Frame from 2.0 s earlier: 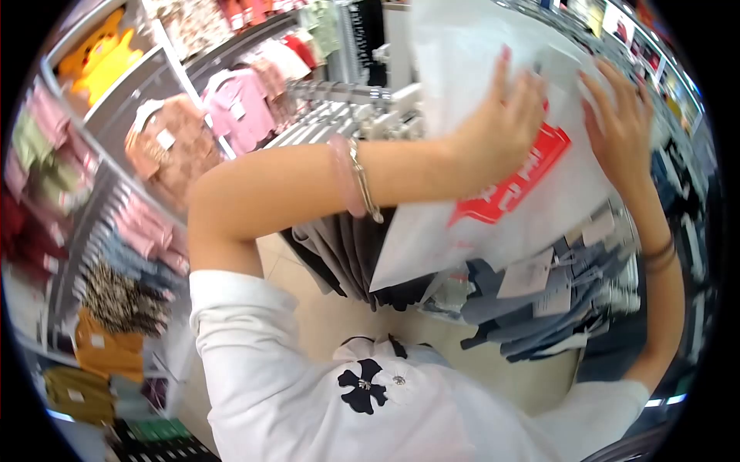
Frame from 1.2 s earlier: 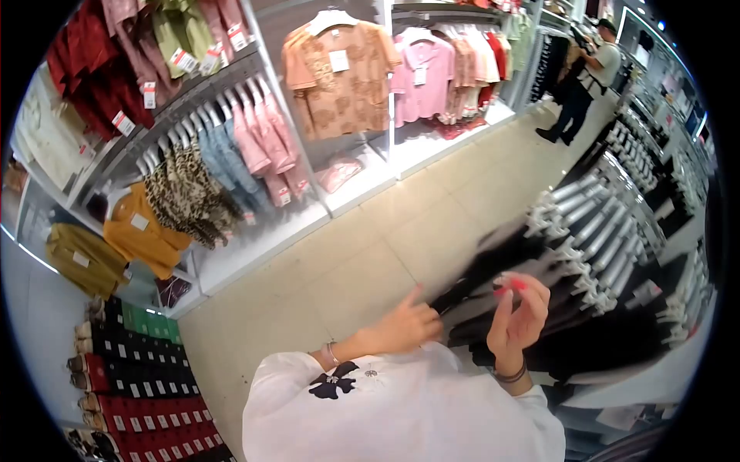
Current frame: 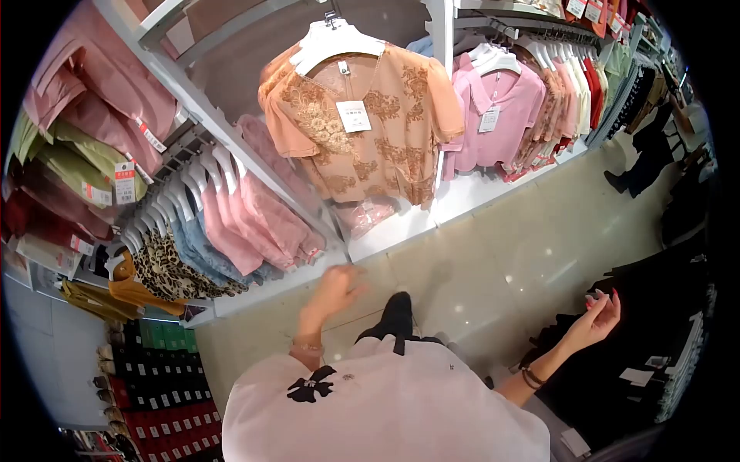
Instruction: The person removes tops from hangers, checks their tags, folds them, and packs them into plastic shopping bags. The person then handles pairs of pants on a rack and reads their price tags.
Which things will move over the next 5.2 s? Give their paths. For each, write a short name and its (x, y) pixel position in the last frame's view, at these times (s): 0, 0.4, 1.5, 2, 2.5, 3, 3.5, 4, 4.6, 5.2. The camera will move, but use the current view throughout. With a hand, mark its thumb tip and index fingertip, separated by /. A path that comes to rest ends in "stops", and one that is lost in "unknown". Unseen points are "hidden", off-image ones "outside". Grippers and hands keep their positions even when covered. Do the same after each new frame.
peach embroidered floral top: (362, 127) (362, 127) (380, 161) (375, 156) (372, 152) (373, 145) stops
left hand: (367, 285)/(363, 273) (301, 126)/(273, 128) (346, 189)/(332, 190) (375, 204)/(371, 208) (393, 204)/(378, 201) (438, 186)/(422, 179) (429, 186)/(410, 176) (417, 197)/(410, 202) (433, 202)/(427, 199) (414, 204)/(409, 207)
right hand: (605, 297)/(613, 291) (468, 130)/(478, 113) (442, 105)/(436, 101) (442, 156)/(446, 155) (425, 136)/(423, 135) (385, 139)/(388, 107) (429, 92)/(411, 115) (428, 92)/(409, 115) (424, 128)/(423, 134) (431, 127)/(433, 143)

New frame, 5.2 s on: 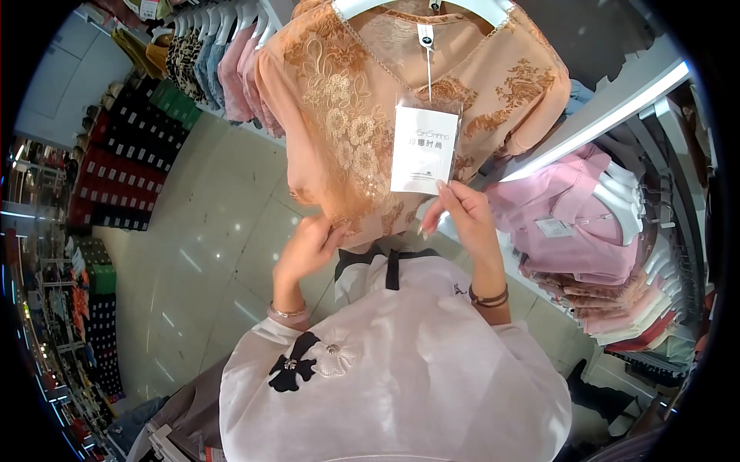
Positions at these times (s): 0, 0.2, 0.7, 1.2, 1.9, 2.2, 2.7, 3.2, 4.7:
peach embroidered floral top: (405, 127) (402, 125) (397, 125) (395, 120) (412, 143) (403, 134) (349, 122) (344, 130) (346, 157)
left hand: (344, 227)/(340, 223) (319, 209)/(317, 215) (295, 257)/(305, 254) (343, 241)/(347, 220) (373, 215)/(380, 205) (378, 226)/(375, 212) (310, 177)/(314, 167) (306, 183)/(309, 168) (288, 181)/(294, 173)
right hand: (444, 187)/(427, 202) (449, 184)/(434, 197) (448, 165)/(483, 143) (391, 241)/(393, 226) (367, 268)/(366, 261) (371, 259)/(372, 246) (444, 250)/(444, 232) (463, 276)/(467, 274) (473, 238)/(480, 248)

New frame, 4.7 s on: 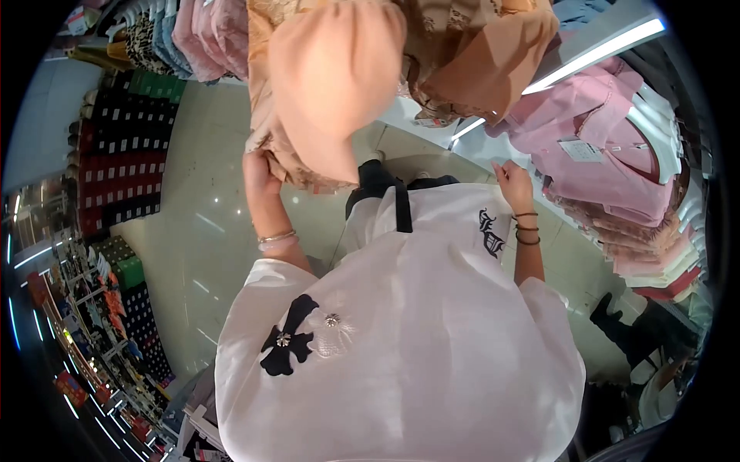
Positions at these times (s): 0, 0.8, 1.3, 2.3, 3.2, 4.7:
peach embroidered floral top: (324, 87) (436, 59) (414, 63) (457, 52) (389, 11) (297, 148)
white plastic hanger: outside outside outside outside outside (376, 172)
left hand: (260, 129)/(267, 118) (351, 157)/(344, 114) (289, 169)/(286, 164) (441, 204)/(450, 147) (302, 173)/(298, 140) (257, 151)/(258, 112)
right hand: (491, 162)/(499, 174) (414, 163)/(410, 140) (495, 144)/(490, 142) (424, 173)/(417, 160) unknown

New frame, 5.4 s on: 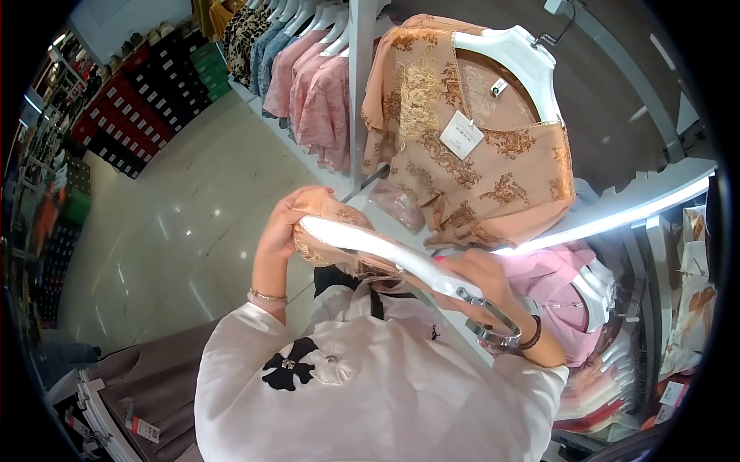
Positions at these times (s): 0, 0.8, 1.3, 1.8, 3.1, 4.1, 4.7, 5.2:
peach embroidered floral top: (364, 256) (375, 267) (385, 263) (379, 280) (388, 286) (340, 228) (199, 235) (131, 255)
white plastic hanger: (434, 275) (445, 281) (439, 285) (443, 292) (517, 47) (501, 66) stops
left hand: (313, 215)/(326, 190) (318, 212)/(333, 202) (320, 211)/(322, 212) (320, 214)/(335, 211) (383, 284)/(384, 281) (301, 215)/(303, 182) (148, 236)/(139, 207) (116, 253)/(106, 243)
right hand: (449, 297)/(446, 262) (453, 296)/(454, 279) (454, 306)/(455, 277) (446, 304)/(450, 285) (528, 64)/(550, 60) (357, 235)/(366, 189) (271, 242)/(265, 231) (155, 255)/(145, 250)

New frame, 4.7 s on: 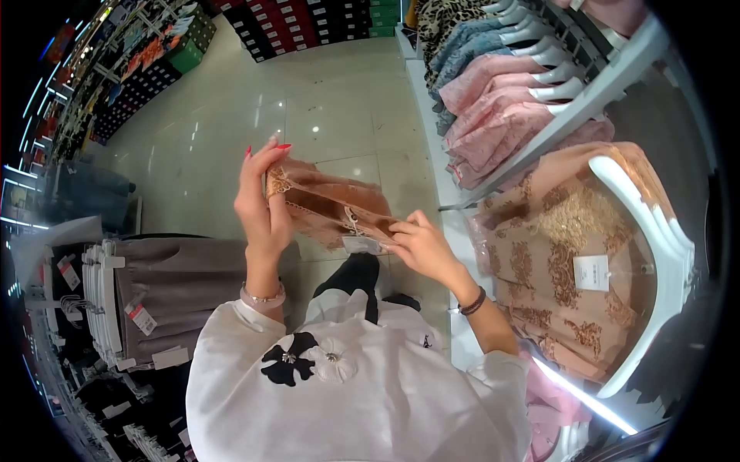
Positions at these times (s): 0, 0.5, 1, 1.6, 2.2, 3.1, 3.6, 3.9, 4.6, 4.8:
peach embroidered floral top: (330, 210) (227, 160) (179, 153) (142, 136) (96, 177) (79, 184) (81, 194) (75, 201) (74, 180) (79, 178)
left hand: (273, 185)/(280, 149) (210, 153)/(204, 137) (150, 153)/(142, 149) (115, 144)/(107, 145) (85, 188)/(79, 188) (74, 184)/(76, 191) (71, 211)/(76, 210) (71, 203)/(75, 205) (71, 190)/(68, 192) (74, 181)/(70, 191)
right hand: (391, 250)/(391, 236) (253, 172)/(244, 161) (201, 141)/(194, 136) (158, 116)/(164, 115) (106, 168)/(102, 172) (83, 177)/(81, 180) (74, 210)/(72, 209) (71, 211)/(76, 209) (70, 187)/(63, 202) (75, 192)/(75, 196)

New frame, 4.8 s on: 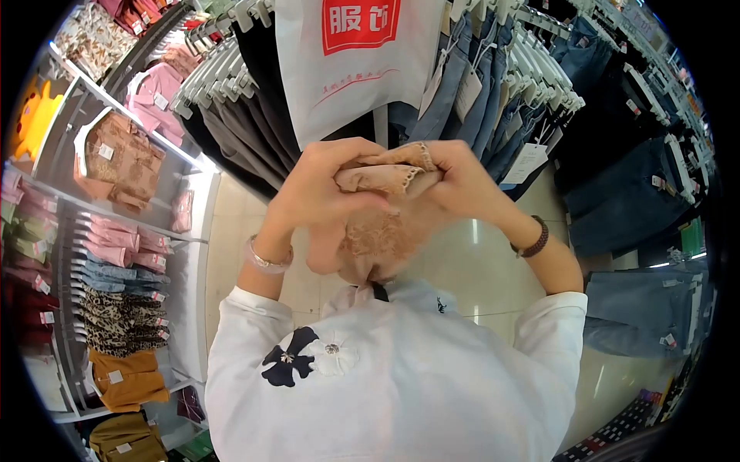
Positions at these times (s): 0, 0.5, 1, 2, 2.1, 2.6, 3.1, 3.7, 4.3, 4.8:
peach embroidered floral top: (376, 219) (420, 169) (513, 182) (404, 179) (396, 177) (368, 181) (408, 221) (439, 237) (428, 255) (415, 229)
left hand: (385, 203)/(384, 161) (359, 176)/(362, 143) (434, 254)/(438, 241) (401, 183)/(383, 119) (393, 173)/(369, 116) (373, 130)/(355, 101) (375, 185)/(365, 174) (417, 242)/(428, 190) (418, 251)/(430, 195) (431, 211)/(426, 200)
right hand: (405, 181)/(404, 170) (454, 102)/(437, 120) (633, 130)/(618, 119) (489, 194)/(444, 175) (479, 198)/(438, 177) (383, 260)/(382, 228) (441, 240)/(436, 210) (481, 227)/(459, 203) (450, 258)/(447, 267) (414, 249)/(437, 184)

